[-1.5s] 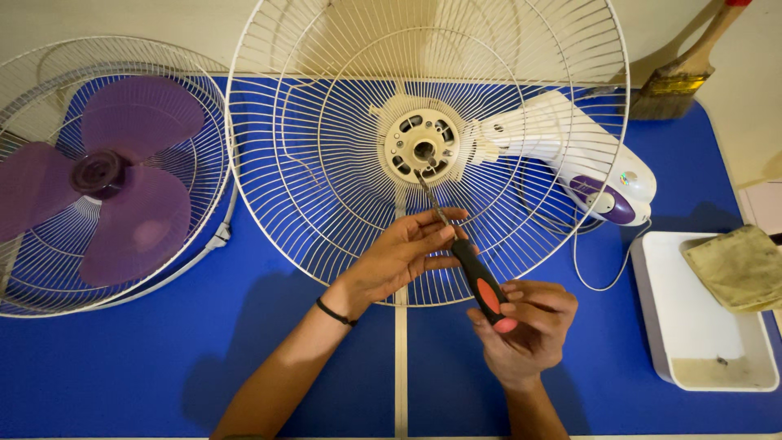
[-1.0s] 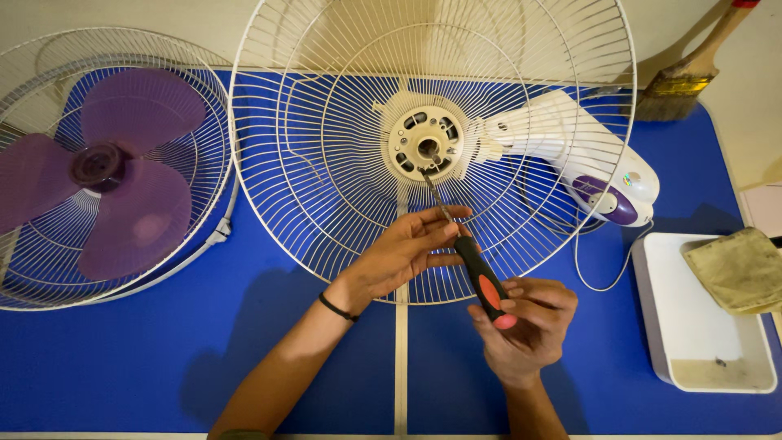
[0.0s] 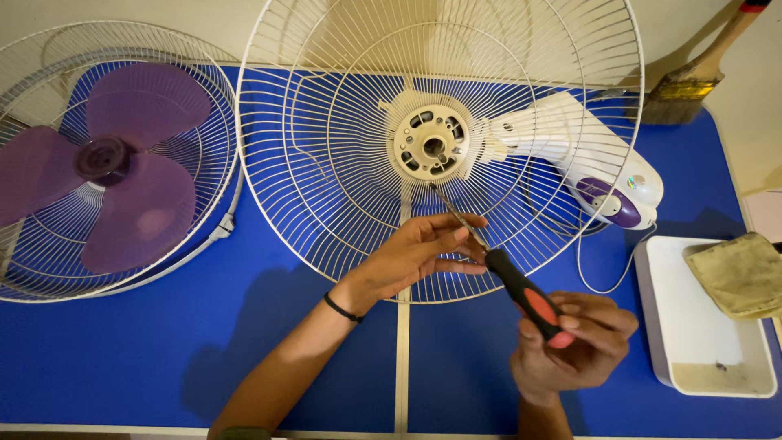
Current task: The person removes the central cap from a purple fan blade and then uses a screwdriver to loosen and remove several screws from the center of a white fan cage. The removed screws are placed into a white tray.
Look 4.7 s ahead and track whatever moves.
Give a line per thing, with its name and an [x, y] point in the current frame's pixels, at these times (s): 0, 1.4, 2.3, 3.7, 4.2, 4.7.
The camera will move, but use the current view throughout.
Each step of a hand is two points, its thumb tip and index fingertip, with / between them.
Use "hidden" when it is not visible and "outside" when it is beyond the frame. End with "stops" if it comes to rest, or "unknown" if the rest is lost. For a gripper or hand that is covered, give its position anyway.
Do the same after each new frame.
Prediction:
black and red screwdriver: [502, 265] [598, 274] [676, 337] outside [781, 395] [722, 353]
small metal screw: [434, 187] [468, 224] hidden hidden hidden hidden
left hand: [463, 230]/[486, 226] [456, 221]/[471, 229] [624, 279]/[621, 283] [716, 355]/[715, 357] [721, 361]/[722, 359] [684, 352]/[689, 326]
right hand: [521, 323]/[574, 316] [693, 313]/[686, 299] [688, 293]/[653, 277] [738, 371]/[741, 372] [747, 369]/[754, 362] [722, 297]/[717, 294]

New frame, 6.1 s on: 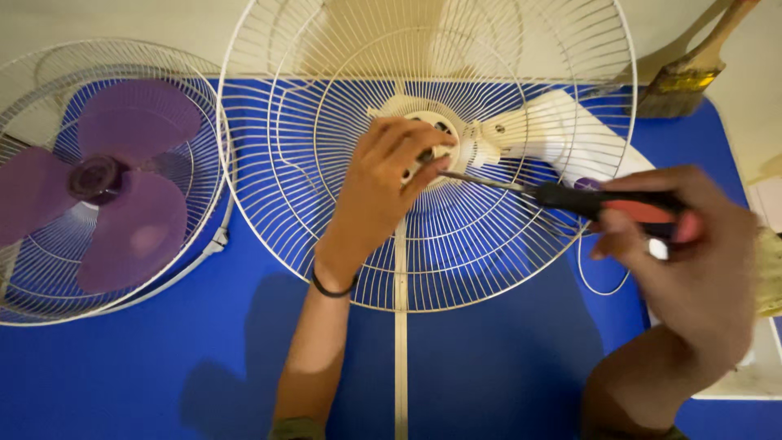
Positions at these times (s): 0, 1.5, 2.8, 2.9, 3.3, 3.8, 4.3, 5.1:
black and red screwdriver: [565, 198] [530, 235] [511, 246] [511, 244] [512, 240] [510, 245] [511, 239] [502, 239]
left hand: [453, 171]/[453, 142] [435, 203]/[447, 163] [438, 199]/[442, 169] [437, 200]/[444, 168] [436, 199]/[443, 168] [437, 200]/[444, 169] [438, 199]/[443, 169] [443, 201]/[444, 170]
right hand: [601, 214]/[618, 191] [539, 268]/[565, 237] [515, 288]/[560, 241] [516, 293]/[563, 246] [517, 283]/[558, 247] [509, 294]/[546, 246] [519, 280]/[558, 253] [510, 288]/[531, 262]

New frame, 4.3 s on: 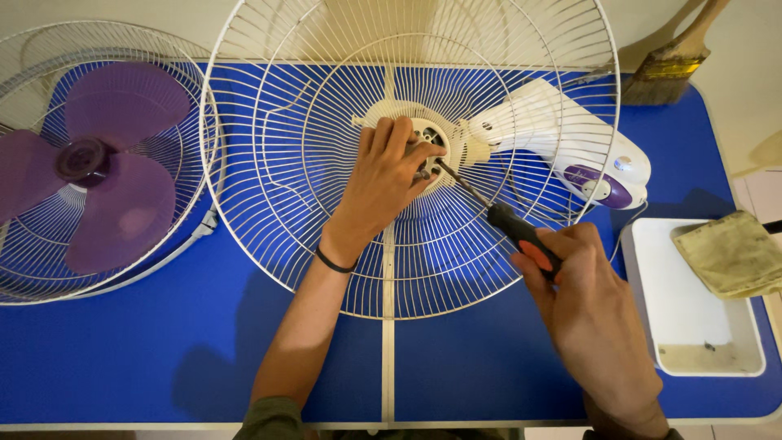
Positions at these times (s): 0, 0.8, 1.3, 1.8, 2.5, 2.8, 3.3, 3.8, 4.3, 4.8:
black and red screwdriver: [506, 220] [497, 220] [501, 218] [489, 218] [492, 221] stops
left hand: [433, 183]/[439, 151] [439, 184]/[440, 153] [439, 182]/[440, 154] [452, 213]/[465, 171] [477, 209]/[483, 195] [468, 210]/[478, 191] [466, 201]/[466, 187] stops
right hand: [513, 261]/[552, 233] [505, 268]/[526, 241] [505, 272]/[545, 233] [498, 273]/[512, 247] [506, 287]/[543, 240] [515, 285]/[539, 260] [528, 293]/[553, 252] [524, 305]/[545, 255] [521, 292]/[545, 269] [519, 289]/[547, 252]

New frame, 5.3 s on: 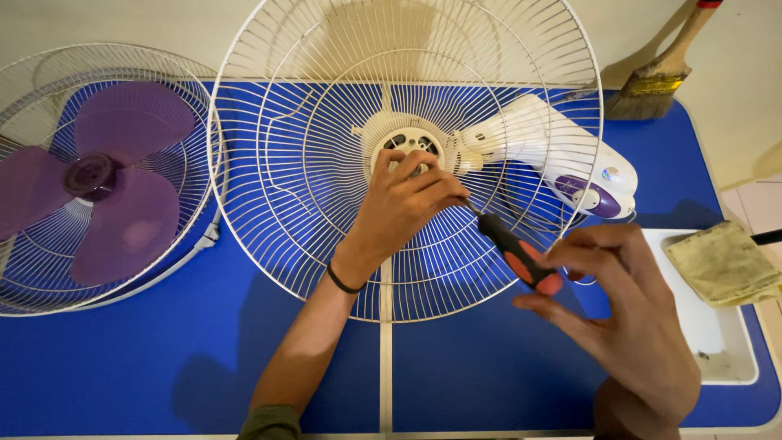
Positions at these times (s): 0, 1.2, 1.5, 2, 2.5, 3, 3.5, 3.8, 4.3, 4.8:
black and red screwdriver: [496, 230] [488, 230] [486, 235] [490, 228] [493, 226] [494, 225] [498, 221] [499, 222] [497, 223] [507, 217]
left hand: [465, 207]/[462, 192] [464, 210]/[458, 199] [459, 206]/[456, 193] [463, 200]/[456, 191] [460, 202]/[461, 190] [460, 202]/[465, 186] [464, 197]/[459, 188] [460, 200]/[464, 185] [468, 197]/[458, 185] [443, 190]/[443, 164]
right hand: [524, 303]/[553, 257] [509, 293]/[539, 262] [525, 308]/[522, 285] [513, 294]/[547, 260] [528, 289]/[552, 265] [527, 282]/[550, 255] [521, 281]/[551, 241] [531, 283]/[557, 256] [521, 279]/[545, 238] [539, 265]/[562, 224]

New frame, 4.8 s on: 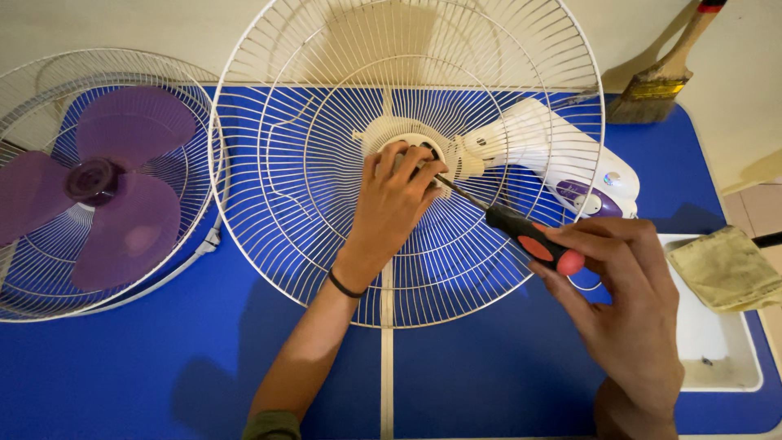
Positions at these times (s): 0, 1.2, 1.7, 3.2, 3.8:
black and red screwdriver: [506, 220] [512, 221] [519, 224] [594, 260] [704, 313]
small metal screw: [436, 176] [434, 176] [435, 175] [542, 230] hidden
left hand: [441, 193]/[442, 167] [436, 189]/[438, 167] [438, 188]/[436, 167] [532, 242]/[548, 216] [647, 290]/[680, 275]
right hand: [538, 268]/[560, 227] [547, 265]/[577, 225] [556, 270]/[589, 231] [549, 262]/[563, 231] [653, 300]/[676, 287]

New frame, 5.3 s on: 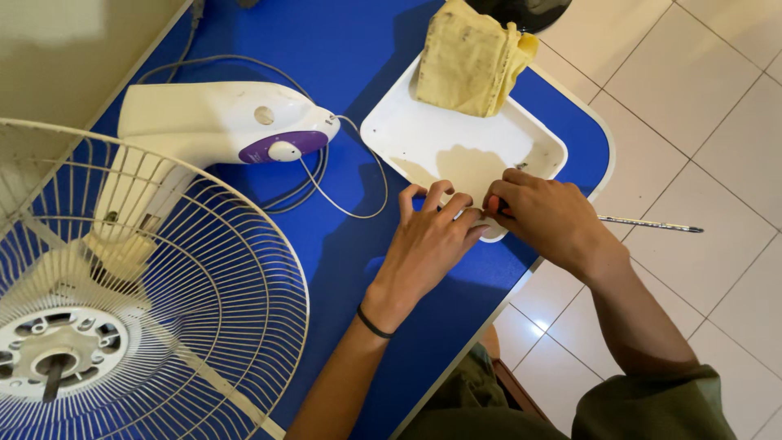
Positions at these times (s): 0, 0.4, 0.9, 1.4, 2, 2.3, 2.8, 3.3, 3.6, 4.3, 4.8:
black and red screwdriver: [586, 216] [588, 218] [585, 223] [490, 213] [300, 354] outside outside outside outside outside outside
left hand: [483, 231]/[475, 219] [480, 229]/[475, 219] [478, 230]/[479, 218] [457, 251]/[447, 231] [339, 375]/[315, 341] [225, 420]/[212, 395] outside outside outside outside outside
right hand: [495, 215]/[500, 210] [494, 213]/[502, 206] [495, 213]/[495, 194] [457, 220]/[460, 205] [226, 291]/[246, 288] outside/[82, 413] outside outside outside outside outside

